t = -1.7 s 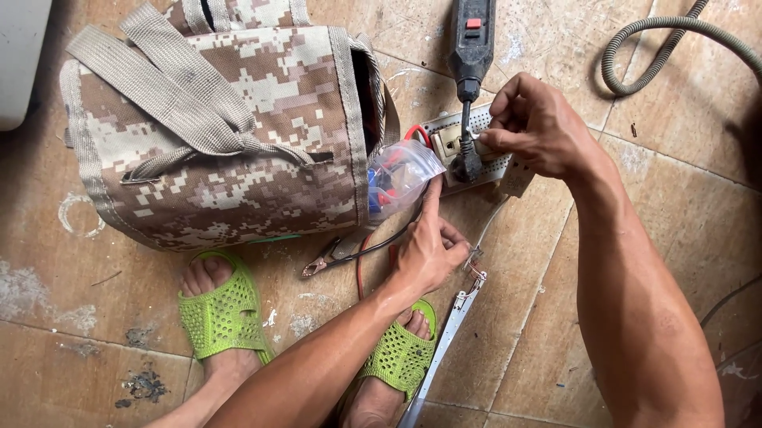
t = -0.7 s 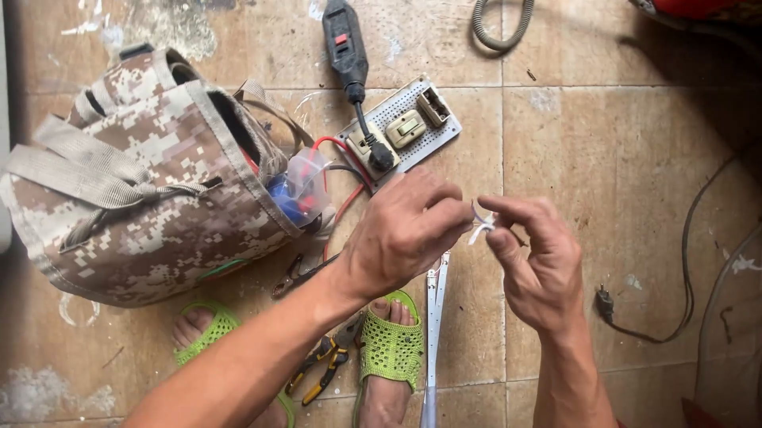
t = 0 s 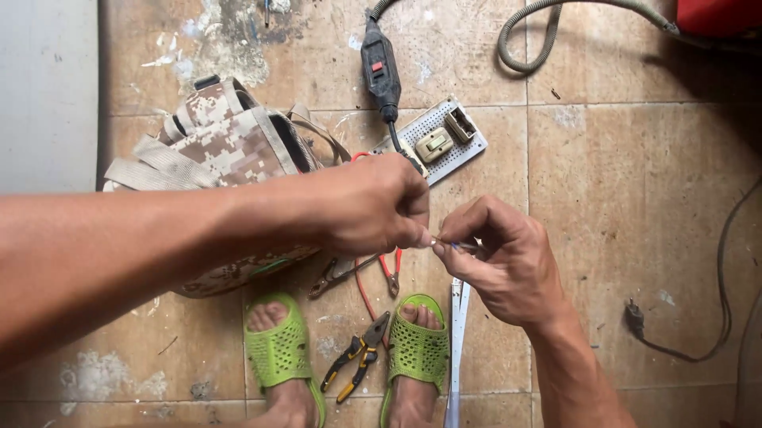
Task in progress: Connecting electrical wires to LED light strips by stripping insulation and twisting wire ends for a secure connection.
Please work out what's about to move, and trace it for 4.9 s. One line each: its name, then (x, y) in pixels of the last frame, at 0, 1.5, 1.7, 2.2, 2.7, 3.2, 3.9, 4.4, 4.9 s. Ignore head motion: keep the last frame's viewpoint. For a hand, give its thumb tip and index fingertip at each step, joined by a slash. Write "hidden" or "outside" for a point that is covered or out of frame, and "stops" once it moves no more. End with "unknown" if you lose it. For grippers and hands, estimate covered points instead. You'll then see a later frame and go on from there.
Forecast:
white LED driver box with wires: (462, 247) (418, 233) (413, 227) (417, 248) (439, 245) (498, 273) (498, 270) (498, 276) (484, 270)
left hand: (419, 241)/(405, 247) (406, 222)/(389, 226) (404, 222)/(393, 232) (421, 227)/(408, 225) (436, 235)/(408, 233) (521, 253)/(515, 249) (512, 255)/(486, 266) (515, 271)/(512, 255) (492, 247)/(478, 251)
right hand: (437, 255)/(454, 248) (432, 243)/(439, 233) (423, 240)/(430, 233) (430, 255)/(431, 249) (442, 252)/(449, 256) (507, 272)/(508, 276) (508, 272)/(512, 284) (505, 281)/(507, 280) (484, 285)/(490, 290)

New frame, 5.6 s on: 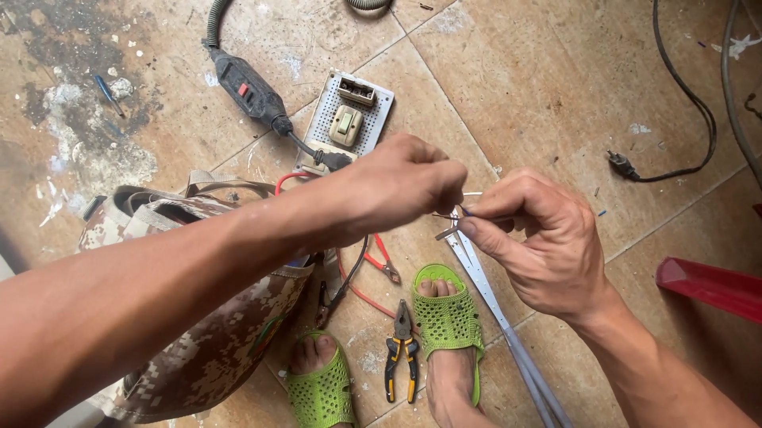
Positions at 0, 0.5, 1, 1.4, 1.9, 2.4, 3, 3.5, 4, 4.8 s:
white LED driver box with wires: (462, 214) (497, 233) (484, 231) (493, 215) (481, 229) (477, 222) (394, 155) (311, 185) (322, 181) (313, 170)
left hand: (459, 183)/(449, 216) (463, 206)/(453, 196) (463, 197)/(468, 180) (472, 198)/(450, 194) (466, 174)/(439, 188) (459, 161)/(441, 167) (350, 156)/(341, 165) (312, 212)/(302, 211) (315, 198)/(304, 196) (303, 199)/(304, 197)
right hand: (462, 225)/(474, 223) (497, 211)/(505, 206) (492, 224)/(500, 200) (480, 221)/(533, 167) (482, 191)/(502, 181) (491, 169)/(494, 168) (387, 161)/(397, 155) (308, 197)/(323, 189) (326, 185)/(334, 185) (318, 177)/(328, 177)

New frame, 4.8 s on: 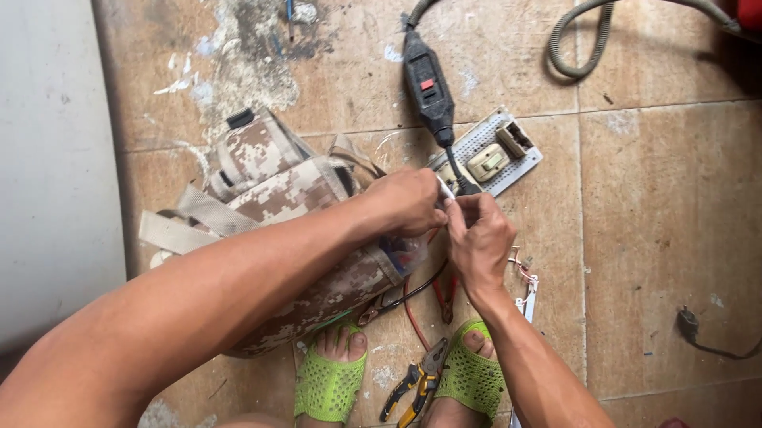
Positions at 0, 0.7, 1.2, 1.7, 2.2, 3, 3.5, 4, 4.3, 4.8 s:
white LED driver box with wires: (449, 196) (439, 255) (436, 250) (436, 250) (467, 253) (435, 240) stops
pair of white LED strips: (525, 309) (525, 309) (525, 309) (525, 309) (525, 309) (531, 394) (529, 396) (531, 400) (536, 399) (545, 394)
left hand: (438, 222)/(427, 214) (434, 225)/(429, 215) (444, 221)/(439, 199) (440, 227)/(447, 190) (466, 230)/(471, 223) (497, 235)/(497, 243) (497, 260)/(495, 259) (503, 258)/(504, 259) (502, 260)/(508, 261) (496, 260)/(507, 259)
right hand: (447, 202)/(455, 207) (449, 191)/(472, 208) (449, 205)/(470, 214) (452, 209)/(469, 221) (561, 272)/(565, 276) (534, 279)/(537, 275) (497, 280)/(506, 271) (499, 274)/(501, 271) (510, 274)/(505, 276) (516, 275)/(514, 273)

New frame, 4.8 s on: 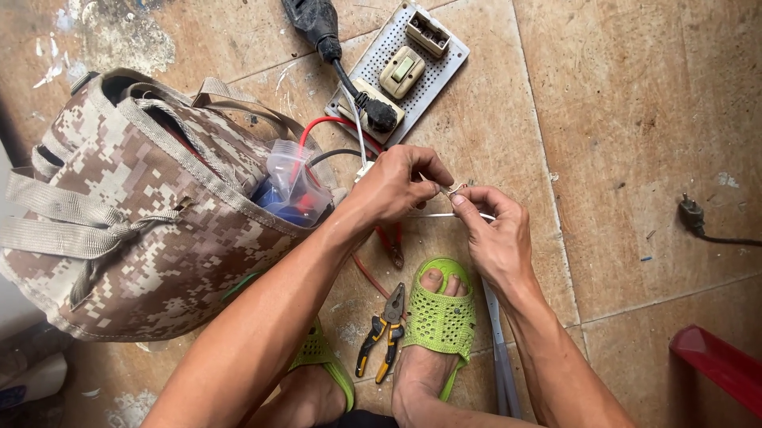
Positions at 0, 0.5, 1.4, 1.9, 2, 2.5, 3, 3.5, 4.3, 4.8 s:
white LED driver box with wires: (364, 172) (364, 172) (364, 172) (364, 172) (364, 172) (369, 180) (365, 181) (369, 183) stops
pair of white LED strips: (498, 333) (496, 332) (494, 333) (494, 336) (495, 338) (495, 344) (500, 373) stops
left hand: (432, 187)/(447, 184) (435, 187)/(448, 179) (434, 191)/(448, 187) (445, 177)/(453, 163) (443, 175)/(449, 158) (448, 207)/(447, 206) (428, 218)/(436, 213) (429, 215)/(411, 222) (439, 217)/(438, 213) (426, 196)/(420, 211)
right hand: (456, 200)/(455, 199) (457, 199)/(453, 200) (454, 198)/(455, 197) (463, 202)/(465, 199) (459, 204)/(463, 199) (467, 206)/(467, 202) (440, 229)/(442, 224) (431, 228)/(434, 220) stops

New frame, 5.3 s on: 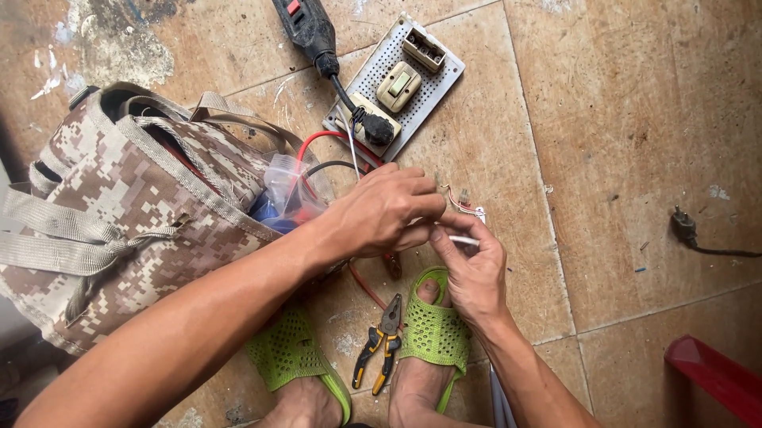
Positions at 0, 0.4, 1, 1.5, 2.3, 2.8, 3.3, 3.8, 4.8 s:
white LED driver box with wires: (373, 196) (379, 198) (382, 203) (396, 219) (371, 221) (338, 213) (330, 205) stops
left hand: (438, 223)/(432, 216) (451, 191)/(438, 179) (457, 201)/(454, 169) (358, 160)/(337, 142) (345, 141)/(333, 149) (322, 144)/(311, 146) (310, 145)/(318, 140) (319, 146)/(320, 138) (310, 144)/(311, 141)
right hand: (430, 231)/(436, 219) (478, 223)/(479, 224) (490, 226)/(492, 228) (489, 233)/(495, 231) (488, 232)/(493, 232) (502, 222)/(502, 221) (512, 202)/(507, 201) (506, 204)/(506, 200) (515, 200)/(517, 194)

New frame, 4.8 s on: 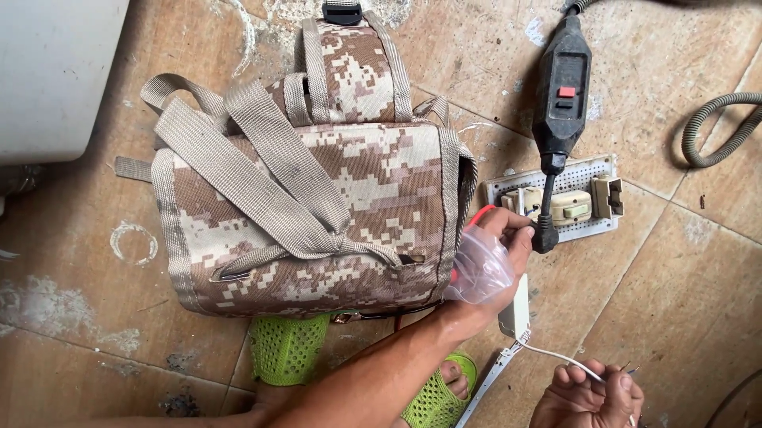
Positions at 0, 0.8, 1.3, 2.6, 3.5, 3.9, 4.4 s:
white LED driver box with wires: (516, 309) (516, 306) (533, 298) (591, 371) (583, 346) stops
pair of white LED strips: (485, 389) (485, 389) (485, 389) (484, 424) outside outside outside
left hand: (528, 235)/(529, 231) (528, 234)/(531, 228) (538, 250)/(536, 249) (555, 329)/(533, 329) (561, 399)/(561, 370) (573, 400)/(583, 377) (582, 409)/(596, 386)
right hand: (626, 380)/(626, 374) (628, 377)/(623, 371) (609, 346)/(603, 345) (647, 378)/(650, 374) (616, 394)/(620, 392) (619, 416)/outside (617, 416)/(633, 427)

